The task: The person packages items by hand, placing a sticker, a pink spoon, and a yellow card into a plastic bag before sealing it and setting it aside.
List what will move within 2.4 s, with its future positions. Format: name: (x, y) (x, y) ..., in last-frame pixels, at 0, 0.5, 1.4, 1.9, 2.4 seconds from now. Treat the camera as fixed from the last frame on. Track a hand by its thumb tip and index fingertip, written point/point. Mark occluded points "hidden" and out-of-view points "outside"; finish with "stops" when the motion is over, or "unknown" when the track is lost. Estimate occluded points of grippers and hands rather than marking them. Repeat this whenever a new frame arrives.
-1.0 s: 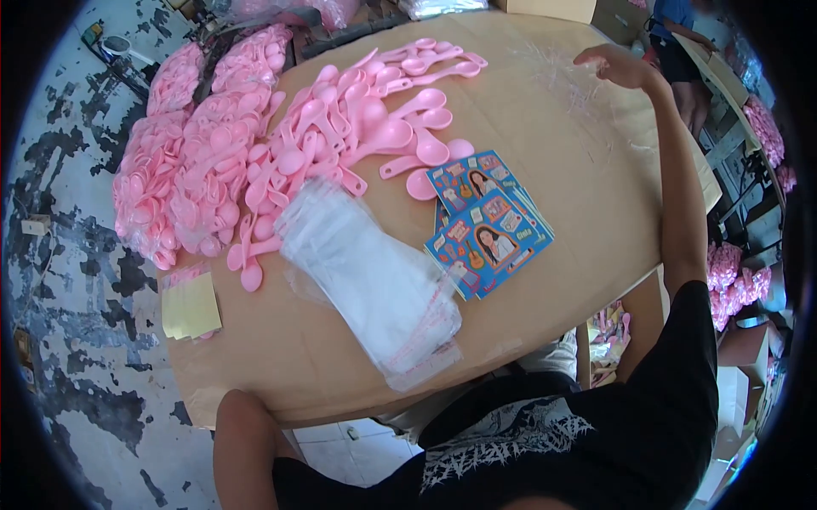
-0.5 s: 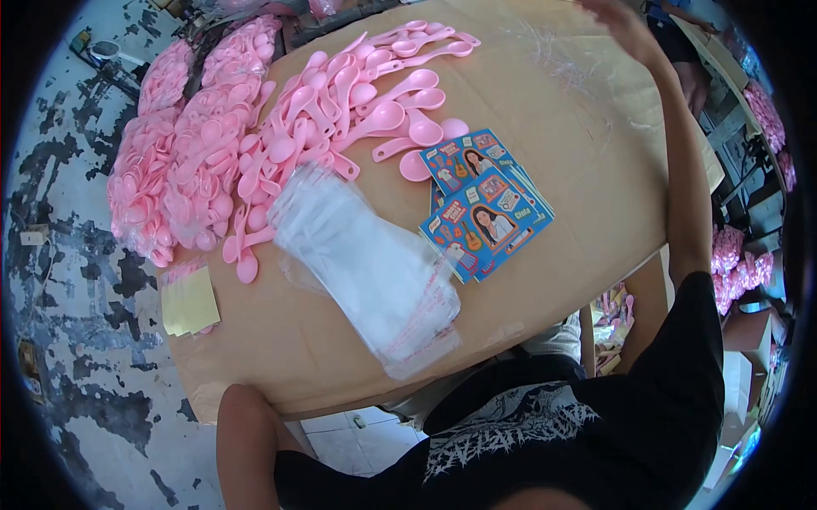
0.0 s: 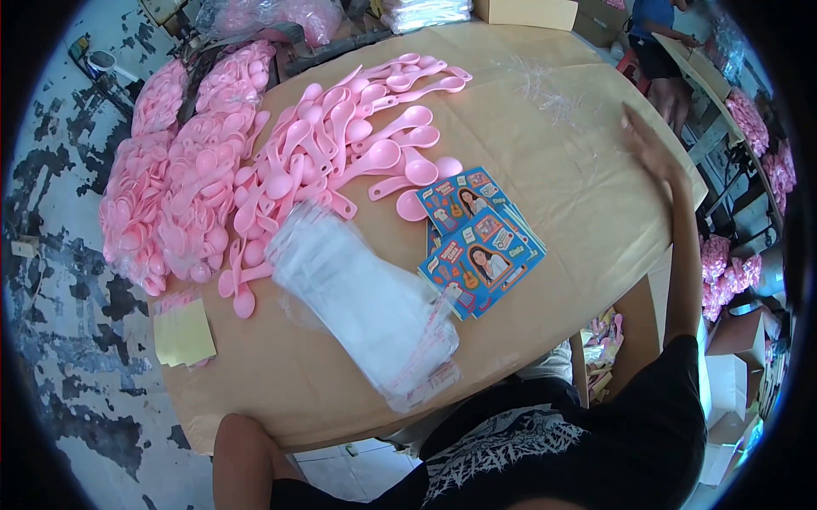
pile of thin clear plastic strips: (549, 97) (547, 91) (532, 84) (540, 81) (540, 81)
left hand: (463, 463)/(475, 414) (456, 462)/(470, 412) (452, 459)/(471, 408) (443, 462)/(463, 410) outside
right hand: (619, 125)/(623, 101) (581, 167)/(602, 100) (551, 113)/(569, 66) (589, 56)/(582, 48) (581, 41)/(593, 15)

